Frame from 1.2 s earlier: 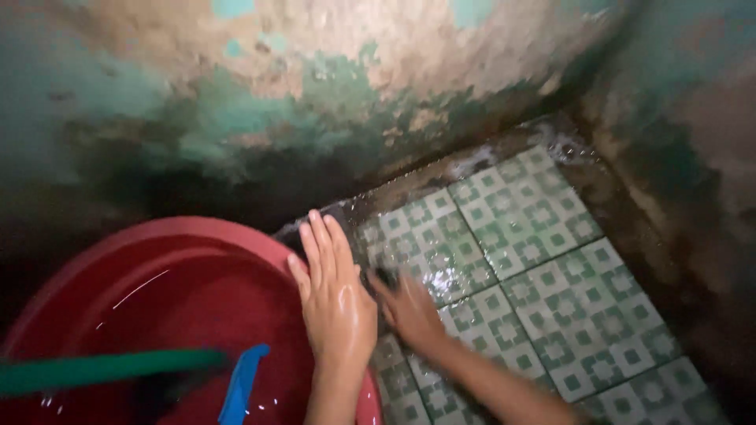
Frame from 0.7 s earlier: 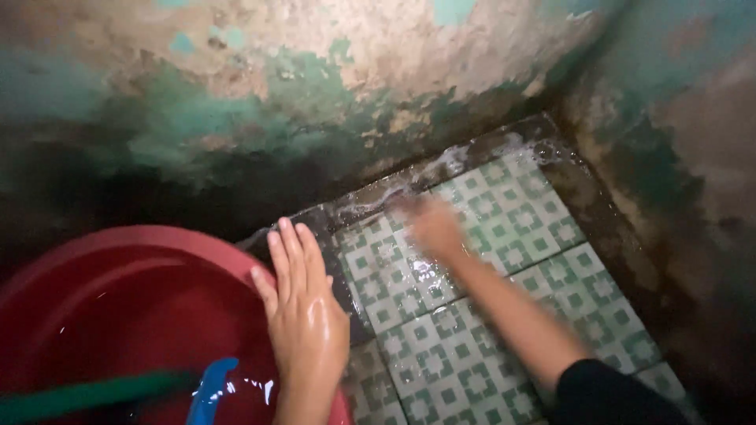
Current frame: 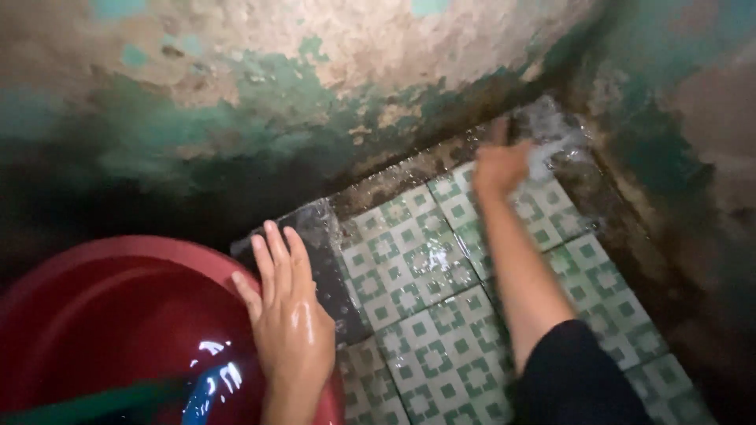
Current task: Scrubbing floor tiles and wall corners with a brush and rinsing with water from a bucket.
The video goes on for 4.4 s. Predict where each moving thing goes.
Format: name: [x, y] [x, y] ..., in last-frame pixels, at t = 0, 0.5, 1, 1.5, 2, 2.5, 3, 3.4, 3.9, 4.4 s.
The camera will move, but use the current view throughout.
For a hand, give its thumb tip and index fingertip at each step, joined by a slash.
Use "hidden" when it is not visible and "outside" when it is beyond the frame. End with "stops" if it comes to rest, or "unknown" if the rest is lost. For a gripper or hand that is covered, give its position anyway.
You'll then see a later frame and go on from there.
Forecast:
small dark scrub brush: [506, 133] [546, 139] [575, 171] [606, 190] [548, 153] [515, 189] [474, 172] [518, 201] [493, 241] [548, 258]
left hand: [298, 307]/[290, 236] [296, 310]/[294, 234] [315, 312]/[296, 236] [309, 296]/[301, 241] [301, 307]/[298, 239] [304, 299]/[291, 237] [299, 298]/[289, 239] [298, 313]/[283, 243] [290, 308]/[281, 244] [293, 307]/[281, 245]
right hand: [487, 141]/[496, 129] [540, 162]/[545, 128] [554, 165]/[576, 170] [583, 206]/[592, 176] [525, 162]/[557, 162] [512, 189]/[523, 196] [470, 194]/[488, 174] [512, 207]/[510, 211] [477, 260]/[484, 249] [527, 281]/[539, 268]

